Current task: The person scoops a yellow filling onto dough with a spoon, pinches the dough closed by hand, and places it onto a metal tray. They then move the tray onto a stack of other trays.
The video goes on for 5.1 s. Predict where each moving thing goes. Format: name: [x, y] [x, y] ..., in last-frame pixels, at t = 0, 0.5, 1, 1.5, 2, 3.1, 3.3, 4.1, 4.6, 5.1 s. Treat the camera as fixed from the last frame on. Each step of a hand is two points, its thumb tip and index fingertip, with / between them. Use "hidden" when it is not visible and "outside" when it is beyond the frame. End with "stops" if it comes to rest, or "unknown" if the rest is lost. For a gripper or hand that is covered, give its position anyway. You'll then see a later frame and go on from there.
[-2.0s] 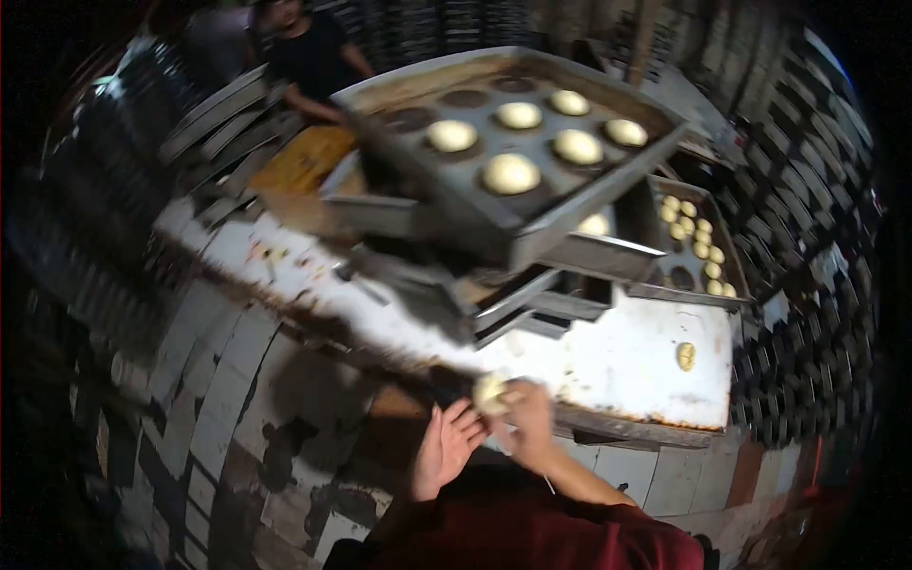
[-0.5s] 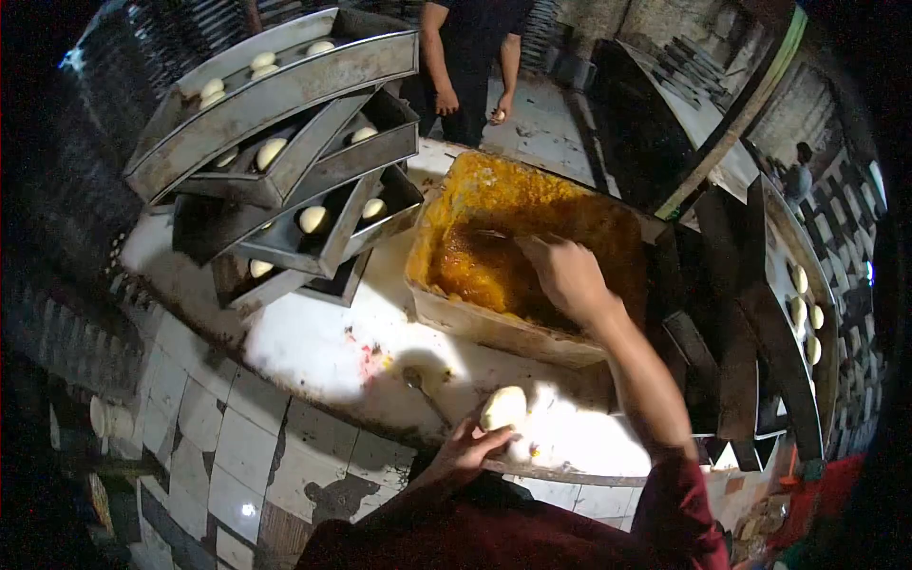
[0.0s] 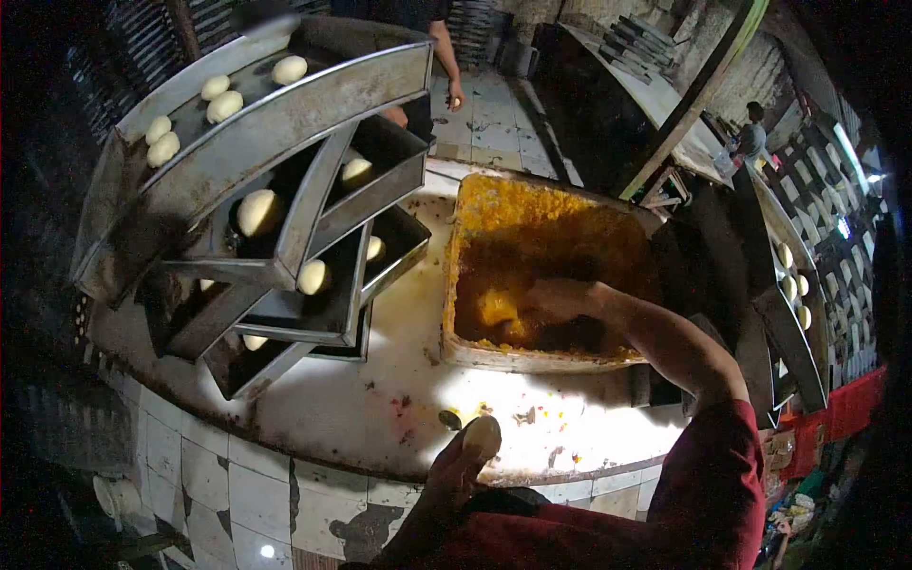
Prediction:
pale dough piece: [482, 437] [546, 404] [635, 438] [643, 525] outside [733, 554] [736, 552] [747, 497] [754, 474] [770, 400]
large metal spoon: [577, 298] [623, 329] [608, 403] [608, 410] stops
left hand: [475, 444]/[478, 420] [508, 410]/[534, 382] [636, 477]/[631, 424] [647, 537]/[656, 512] outside/[613, 567] [733, 548]/[734, 542] [737, 550]/[744, 537] [745, 485]/[744, 478] [742, 461]/[744, 464] [737, 463]/[736, 457]
right hand: [524, 319]/[519, 310] [655, 371]/[649, 356] [626, 419]/[623, 416] [675, 510]/[653, 507] outside [731, 561]/[739, 556] [740, 547]/[739, 545] [746, 503]/[752, 498] [752, 482]/[760, 473] unknown

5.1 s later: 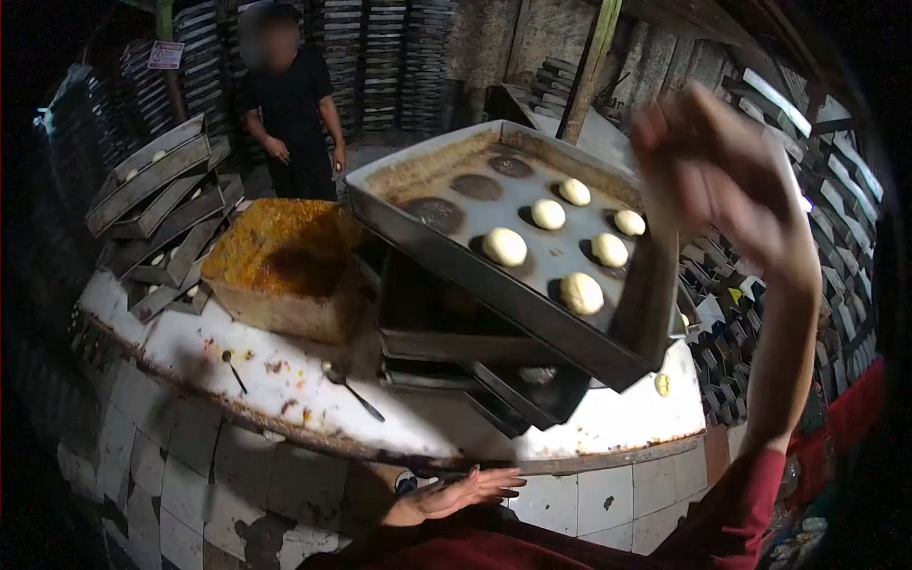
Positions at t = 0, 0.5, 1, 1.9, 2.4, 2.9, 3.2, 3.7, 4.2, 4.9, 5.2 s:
pale dough piece: [514, 367] [428, 198] stops
large metal spoon: [351, 389] [351, 389] [351, 389] [351, 389] [351, 389] [351, 389] [335, 379] [251, 222] [239, 254] [223, 303] [310, 367]
pale dough piece: hidden hidden hidden [656, 357] outside [279, 540] [276, 471] [250, 378] [214, 357] [192, 284] [199, 334]
left hand: [475, 468]/[516, 472] [455, 442]/[483, 443] [576, 467]/[586, 458] [577, 496]/[576, 481] outside [251, 551]/[269, 530] [277, 476]/[276, 466] [241, 389]/[253, 368] [209, 356]/[222, 355] [179, 280]/[198, 273] [180, 339]/[200, 319]
right hand: [702, 195]/[644, 165] [410, 153]/[417, 130] [732, 169]/[725, 163] [649, 367]/[662, 353] outside [335, 437]/[344, 428] [355, 400]/[358, 386] [275, 248]/[268, 229] [269, 281]/[271, 289] [233, 315]/[231, 308] [329, 385]/[329, 383]

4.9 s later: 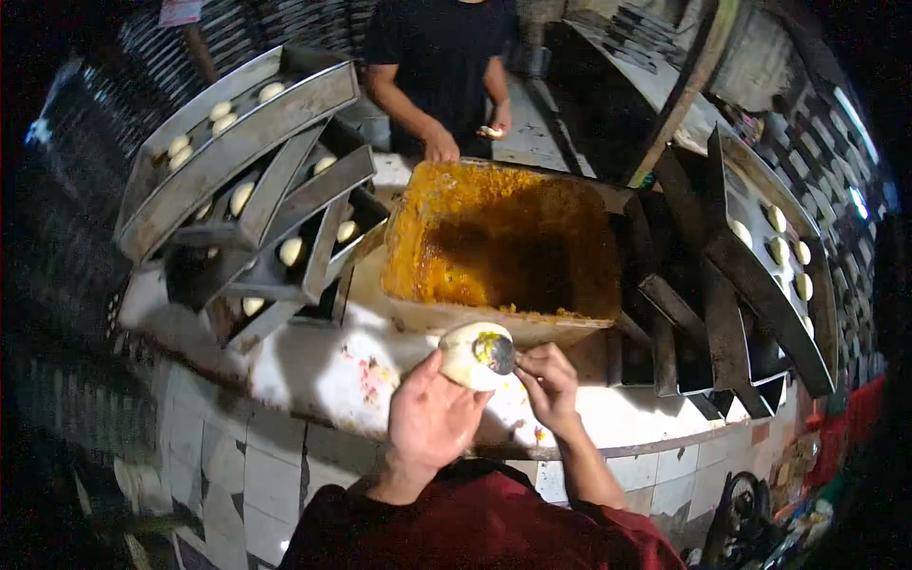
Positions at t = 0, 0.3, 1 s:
large metal spoon: [503, 358] [555, 386] [579, 516]
pale dough piece: [473, 355] [500, 425] [499, 541]
left hand: [434, 350]/[473, 331] [470, 445]/[487, 400] [489, 529]/[509, 519]
right hand: [518, 370]/[519, 364] [577, 402]/[574, 399] [511, 568]/[511, 560]

